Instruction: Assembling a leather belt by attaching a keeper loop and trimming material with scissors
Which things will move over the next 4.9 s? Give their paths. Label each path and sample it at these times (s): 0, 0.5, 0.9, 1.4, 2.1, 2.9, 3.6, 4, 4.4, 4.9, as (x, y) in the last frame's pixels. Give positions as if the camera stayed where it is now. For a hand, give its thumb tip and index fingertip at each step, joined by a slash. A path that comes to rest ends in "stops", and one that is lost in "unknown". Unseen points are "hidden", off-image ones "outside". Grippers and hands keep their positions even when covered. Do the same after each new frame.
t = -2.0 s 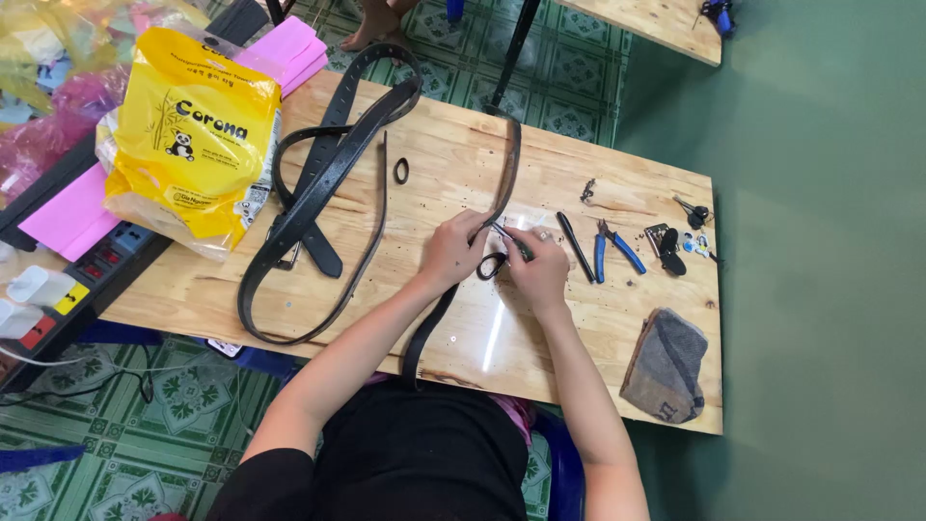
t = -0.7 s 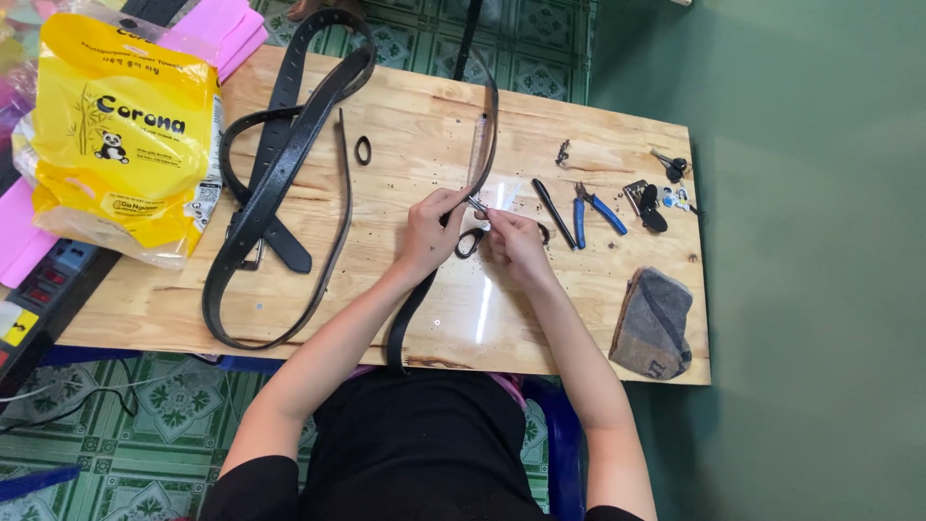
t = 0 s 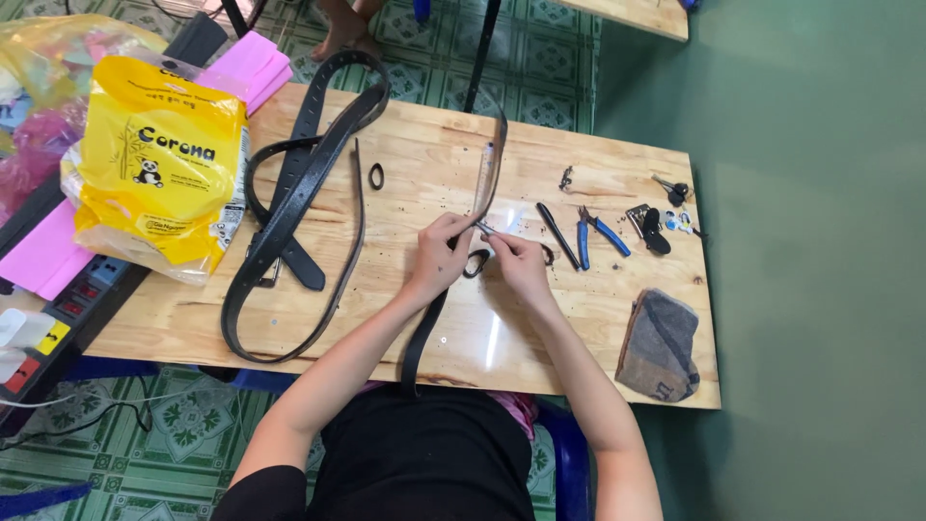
left hand: (471, 230)/(482, 214) (463, 227)/(471, 209) (464, 230)/(474, 213) (465, 227)/(473, 209) (469, 223)/(471, 212) (460, 224)/(465, 226) (459, 211)/(461, 219) (462, 214)/(463, 219) (460, 213)/(463, 216) (466, 222)/(468, 222)
right hand: (489, 236)/(485, 230) (486, 239)/(484, 231) (485, 235)/(481, 226) (487, 239)/(483, 229) (483, 244)/(481, 235) (495, 242)/(480, 232) (477, 243)/(477, 232) stops

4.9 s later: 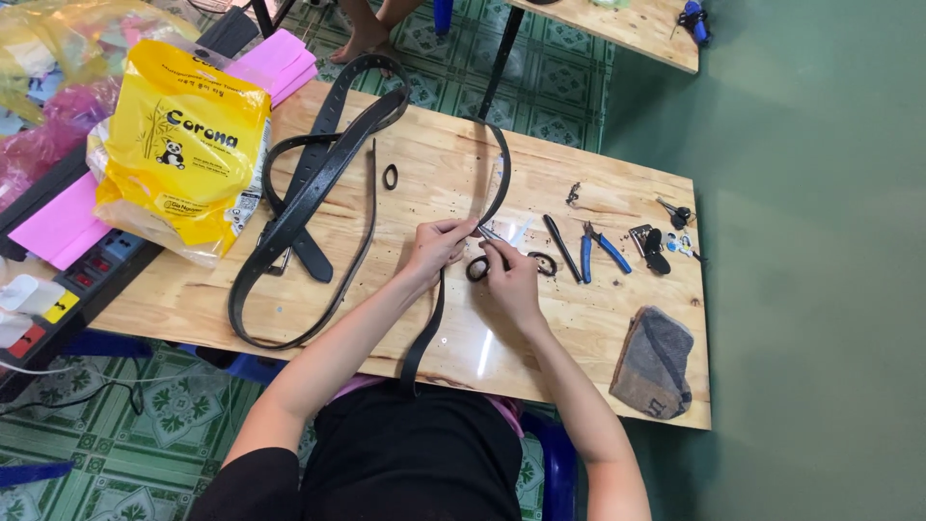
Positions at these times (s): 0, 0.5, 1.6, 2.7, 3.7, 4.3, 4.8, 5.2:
left hand: (475, 225)/(477, 225) (469, 219)/(474, 223) (473, 218)/(477, 227) (472, 219)/(475, 227) (472, 220)/(474, 224) (470, 220)/(471, 220) (487, 225)/(486, 228) (492, 242)/(486, 221)

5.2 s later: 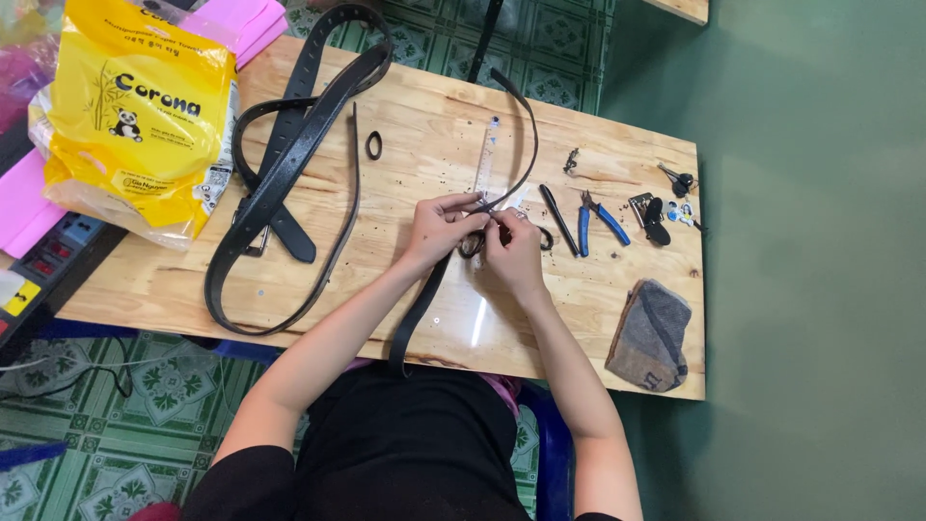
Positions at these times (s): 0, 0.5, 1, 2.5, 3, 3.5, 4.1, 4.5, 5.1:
black leather strap without buckle: (477, 214) (468, 207) (478, 217) (485, 219) (477, 217) (486, 220) (481, 218) (472, 209) (448, 208)
green-handled screwdriver: (501, 230) (498, 225) (503, 221) (513, 223) (511, 230) (498, 232) (492, 242) (488, 240) (465, 232)
left hand: (487, 218)/(480, 195) (478, 209)/(468, 176) (488, 220)/(479, 184) (489, 218)/(486, 193) (484, 213)/(480, 196) (482, 211)/(482, 196) (484, 209)/(487, 213) (471, 198)/(477, 199) (433, 198)/(443, 182)
right hand: (483, 220)/(480, 224) (485, 218)/(489, 202) (494, 213)/(493, 208) (494, 217)/(496, 217) (495, 210)/(496, 219) (496, 215)/(489, 225) (478, 232)/(475, 233) (476, 231)/(474, 234) (466, 229)/(459, 229)

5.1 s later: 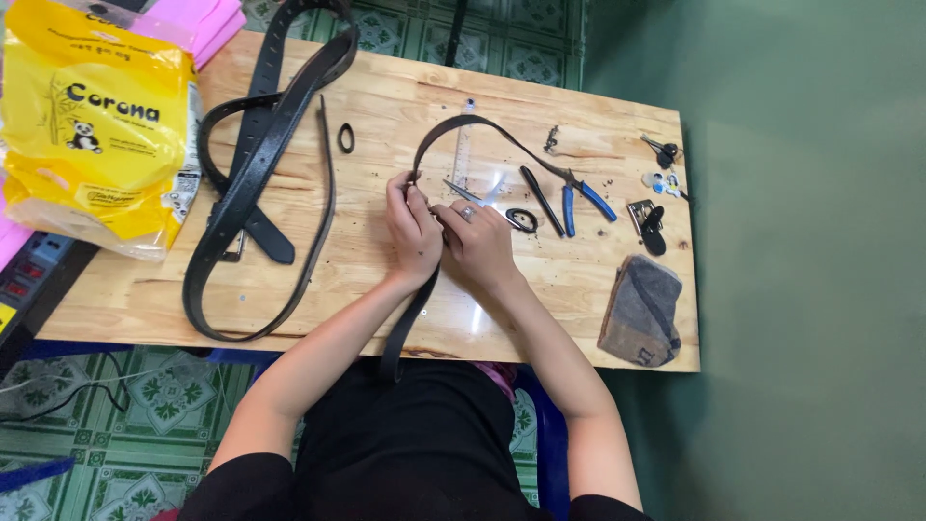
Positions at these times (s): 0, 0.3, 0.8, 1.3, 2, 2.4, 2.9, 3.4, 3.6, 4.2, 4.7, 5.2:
black leather strap without buckle: (421, 197) (413, 199) (416, 199) (454, 208) (464, 208) (464, 210) (461, 213) (454, 212) (451, 212) (445, 205) (433, 204) (434, 204)
green-handled screwdriver: (441, 220) (435, 222) (439, 222) hidden hidden hidden hidden hidden hidden (467, 203) stops
left hand: (405, 188)/(415, 170) (402, 191)/(404, 180) (411, 187)/(406, 181) (449, 183)/(455, 171) (462, 199)/(464, 178) (472, 209)/(477, 190) (468, 207)/(475, 194) (460, 200)/(466, 186) (457, 203)/(464, 189) (449, 185)/(456, 177) (424, 184)/(403, 155) (449, 202)/(441, 185)
right hand: (441, 217)/(435, 217) (440, 221)/(431, 216) (444, 221)/(434, 217) (468, 201)/(459, 203) (470, 200)/(466, 204) (467, 205)/(469, 214) (472, 202)/(473, 209) (473, 208)/(469, 215) (467, 213)/(460, 217) (469, 197)/(472, 201) stops

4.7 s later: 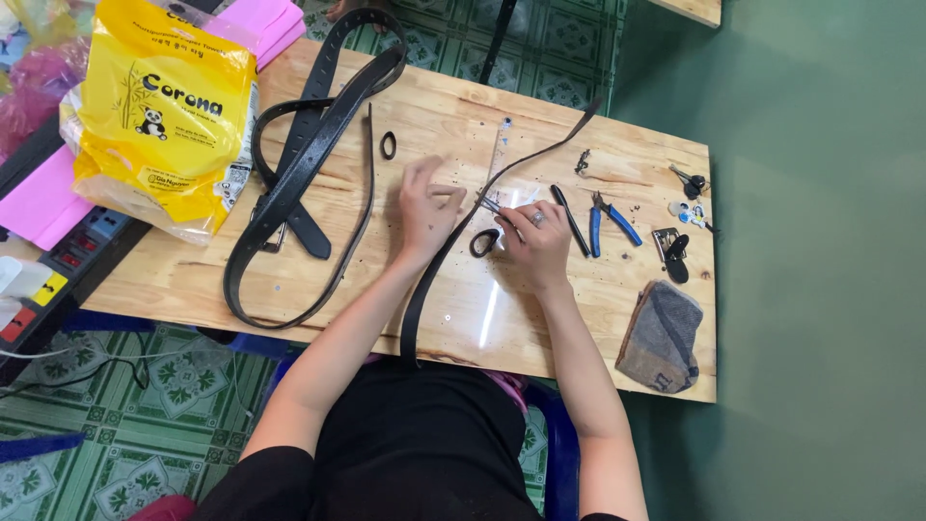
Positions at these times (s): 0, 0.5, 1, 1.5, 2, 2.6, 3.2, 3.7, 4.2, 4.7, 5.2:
black leather strap without buckle: (472, 211) (471, 212) (473, 217) (477, 211) (483, 209) (490, 208) (491, 204) (491, 202) (484, 208) (489, 214) (495, 215)
green-handled screwdriver: (495, 211) (501, 210) (500, 220) (498, 219) (495, 218) (505, 217) (510, 218) (516, 220) (505, 214) (517, 226) (511, 219)
left hand: (462, 193)/(445, 164) (485, 211)/(478, 195) (482, 209)/(484, 197) (481, 207)/(482, 199) (482, 210)/(486, 201) (489, 215)/(491, 202) (488, 210)/(487, 198) (491, 199)/(484, 192) (471, 194)/(472, 180) (503, 218)/(497, 196) (498, 218)/(501, 207)
right hand: (498, 213)/(503, 213) (501, 209)/(504, 208) (489, 217)/(487, 210) (491, 217)/(491, 199) (492, 219)/(489, 195) (504, 226)/(499, 205) (505, 217)/(501, 198) (504, 214)/(499, 194) (500, 219)/(495, 204) (499, 217)/(502, 208) (500, 218)/(502, 218)

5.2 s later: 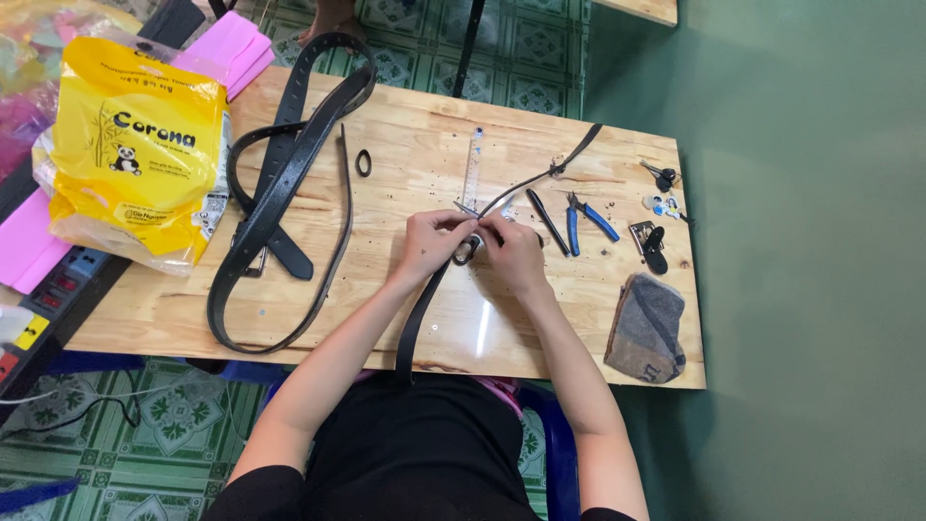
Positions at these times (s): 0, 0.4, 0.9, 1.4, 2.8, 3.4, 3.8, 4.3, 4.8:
black leather strap without buckle: (472, 224) (470, 225) (462, 229) (456, 226) (447, 222) (444, 218) stops
green-handled screwdriver: (488, 227) (485, 228) (490, 239) (484, 237) (465, 237) (464, 236) (471, 238) (466, 231) (462, 232)
left hand: (475, 227)/(477, 216) (471, 224)/(472, 215) (470, 217)/(473, 219) (457, 204)/(462, 204) (448, 199)/(452, 196) (444, 199)/(453, 195) (440, 195)/(449, 191) (435, 191)/(443, 187) (435, 191)/(442, 186)
right hand: (477, 227)/(479, 227) (475, 226)/(478, 227) (469, 230)/(471, 227) (469, 223)/(470, 224) (465, 233)/(457, 245) (465, 232)/(456, 238) (456, 242)/(459, 221) (468, 229)/(460, 240) (468, 232)/(453, 237)

